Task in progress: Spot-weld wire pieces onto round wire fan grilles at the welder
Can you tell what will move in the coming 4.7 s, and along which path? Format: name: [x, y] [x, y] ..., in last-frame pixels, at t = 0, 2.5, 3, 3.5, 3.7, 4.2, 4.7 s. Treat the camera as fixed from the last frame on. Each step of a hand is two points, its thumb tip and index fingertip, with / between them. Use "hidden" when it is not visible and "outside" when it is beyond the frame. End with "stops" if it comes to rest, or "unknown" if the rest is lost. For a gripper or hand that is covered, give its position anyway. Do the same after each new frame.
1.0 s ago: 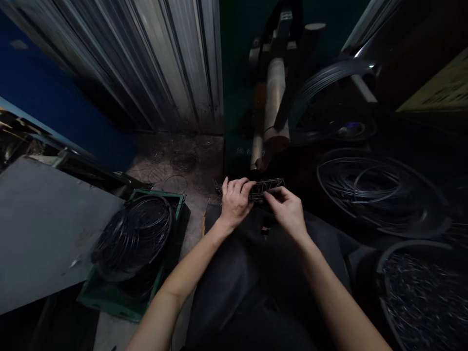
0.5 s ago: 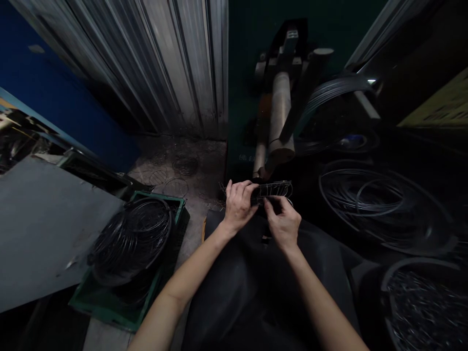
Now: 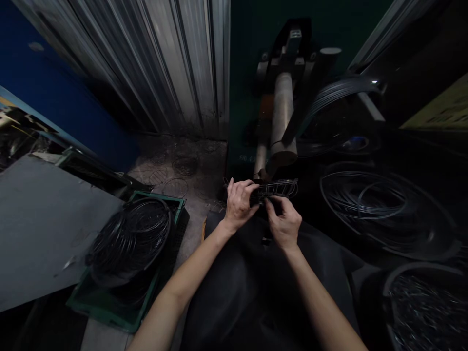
round wire fan grille: [266, 190] hidden hidden hidden [279, 224] [268, 230] [271, 231]
short wire piece: hidden hidden hidden outside [400, 325] [351, 311] [305, 264]
right hand: [268, 200]/[267, 198] [416, 330]/[427, 332] [446, 334]/[451, 335] outside [426, 339]/[411, 323] [349, 311]/[352, 311] [308, 277]/[306, 261]

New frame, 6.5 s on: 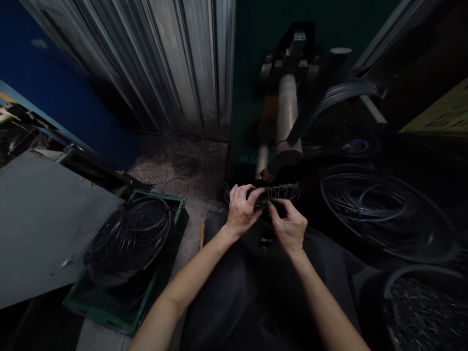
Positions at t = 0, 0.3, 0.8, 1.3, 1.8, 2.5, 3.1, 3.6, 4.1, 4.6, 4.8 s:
round wire fan grille: [264, 193] [263, 191] [263, 190] [263, 189] [262, 188] [263, 191] [268, 221] [281, 244] [278, 243] [279, 242] [278, 228]
short wire piece: hidden hidden hidden hidden hidden hidden hidden [389, 295] [310, 269] [279, 241] [276, 229]
left hand: [259, 206]/[262, 189] [258, 204]/[261, 187] [258, 201]/[261, 185] [259, 200]/[261, 184] [258, 198]/[261, 182] [252, 204]/[246, 180] [245, 226]/[251, 208] [262, 252]/[275, 227] [263, 250]/[268, 229] [265, 249]/[269, 229] [264, 235]/[269, 216]
right hand: [270, 202]/[269, 202] [269, 200]/[268, 200] [269, 199]/[268, 197] [268, 198]/[268, 197] [267, 196]/[268, 195] [345, 246]/[350, 239] unknown

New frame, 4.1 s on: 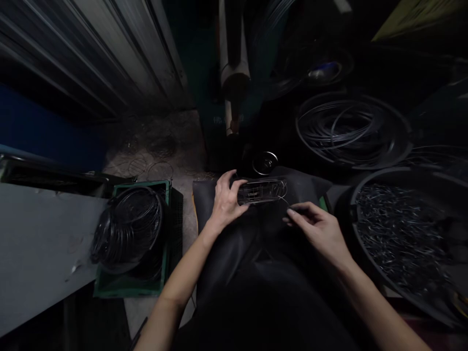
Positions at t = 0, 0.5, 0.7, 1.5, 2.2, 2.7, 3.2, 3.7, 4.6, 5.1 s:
round wire fan grille: [257, 191] [257, 189] [253, 177] [238, 144] [236, 142] [234, 142] [238, 141] [246, 164] [227, 213] [228, 214]
short wire piece: [285, 203] [257, 189] [251, 178] hidden hidden hidden hidden hidden hidden hidden
left hand: [246, 201]/[246, 182] [247, 200]/[246, 181] [243, 188]/[242, 169] [231, 160]/[226, 141] [231, 157]/[227, 138] [230, 156]/[226, 136] [232, 154]/[226, 136] [236, 181]/[236, 165] [198, 245]/[194, 233] [196, 234]/[186, 223]
right hand: [288, 211]/[289, 210] [255, 192]/[257, 194] [251, 182]/[252, 182] [238, 154]/[238, 152] [239, 152]/[239, 150] [238, 150]/[237, 149] [239, 151]/[237, 149] [334, 129]/[333, 125] [267, 204]/[266, 206] [265, 205]/[265, 206]

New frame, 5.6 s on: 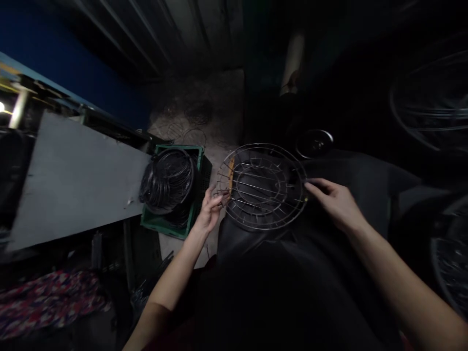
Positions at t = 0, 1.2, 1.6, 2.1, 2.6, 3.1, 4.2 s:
round wire fan grille: [260, 186] [273, 171] [281, 175] [286, 171] [285, 164] [284, 155] [242, 130]
left hand: [222, 197]/[217, 183] [221, 190]/[214, 161] [229, 193]/[224, 163] [230, 191]/[222, 161] [225, 187]/[217, 156] [216, 180]/[213, 150] [198, 145]/[165, 138]
right hand: [305, 183]/[302, 181] [327, 187]/[327, 180] [333, 186]/[337, 183] [340, 185]/[343, 183] [354, 170]/[361, 161] [347, 144]/[353, 144] [286, 103]/[288, 109]

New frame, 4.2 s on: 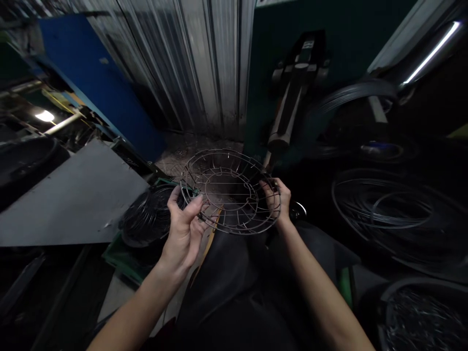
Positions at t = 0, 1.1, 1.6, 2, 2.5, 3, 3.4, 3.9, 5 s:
round wire fan grille: [230, 191] [233, 169] [242, 172] [246, 161] [245, 173] [247, 173] [245, 172] [244, 171] [236, 172]
right hand: [261, 182]/[264, 185] [265, 181]/[264, 184] [270, 180]/[268, 185] [281, 172]/[279, 175] [279, 173]/[284, 176] [281, 172]/[291, 175] [279, 172]/[289, 175] [278, 171]/[288, 173] [343, 252]/[343, 248]

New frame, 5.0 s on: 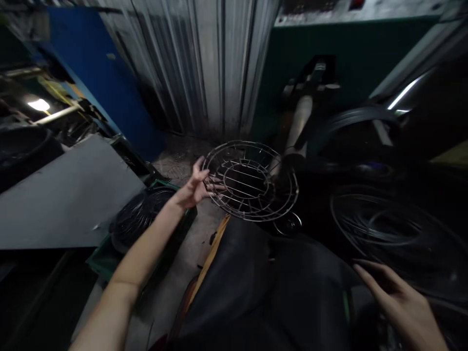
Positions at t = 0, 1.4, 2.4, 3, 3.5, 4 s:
round wire fan grille: [249, 180] [276, 261] [286, 240] [293, 226] [296, 223] [289, 225]
left hand: [208, 174]/[207, 159] [250, 189]/[264, 191] [263, 168]/[274, 184] [263, 156]/[278, 171] [267, 160]/[281, 171] [260, 164]/[271, 163]
right hand: [356, 270]/[355, 265] [320, 200]/[315, 199] [302, 180]/[298, 179] [295, 163]/[288, 167] [287, 170]/[288, 171] [285, 172]/[285, 172]

